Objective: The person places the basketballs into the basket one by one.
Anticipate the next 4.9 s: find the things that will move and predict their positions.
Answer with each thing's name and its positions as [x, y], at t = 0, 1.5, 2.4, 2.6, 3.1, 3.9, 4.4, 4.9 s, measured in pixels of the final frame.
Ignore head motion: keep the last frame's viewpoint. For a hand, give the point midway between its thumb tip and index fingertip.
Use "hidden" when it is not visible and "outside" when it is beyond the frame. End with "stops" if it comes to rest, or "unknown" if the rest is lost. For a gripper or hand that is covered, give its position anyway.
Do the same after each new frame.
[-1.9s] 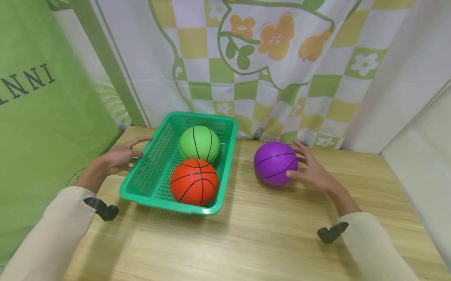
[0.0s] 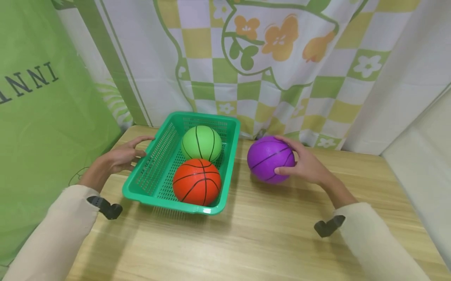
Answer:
purple basketball: [271, 160] [218, 137] [178, 138] [170, 138] [167, 141] [169, 141] [167, 148] [168, 152]
right hand: [277, 152] [224, 132] [182, 130] [175, 131] [169, 135] [165, 144] [162, 145] [161, 148]

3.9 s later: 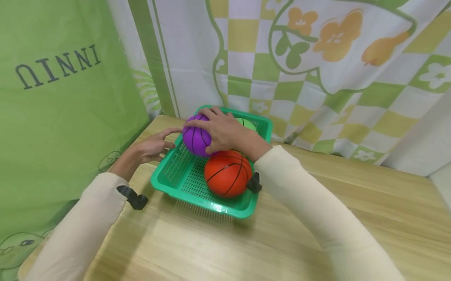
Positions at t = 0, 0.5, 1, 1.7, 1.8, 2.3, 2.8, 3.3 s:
purple basketball: [202, 137] [199, 143] [199, 147] [199, 151] [199, 151] [199, 150] [200, 154] [200, 154]
right hand: [198, 139] [195, 139] [193, 142] [188, 144] [190, 145] [196, 150] [195, 152] [192, 152]

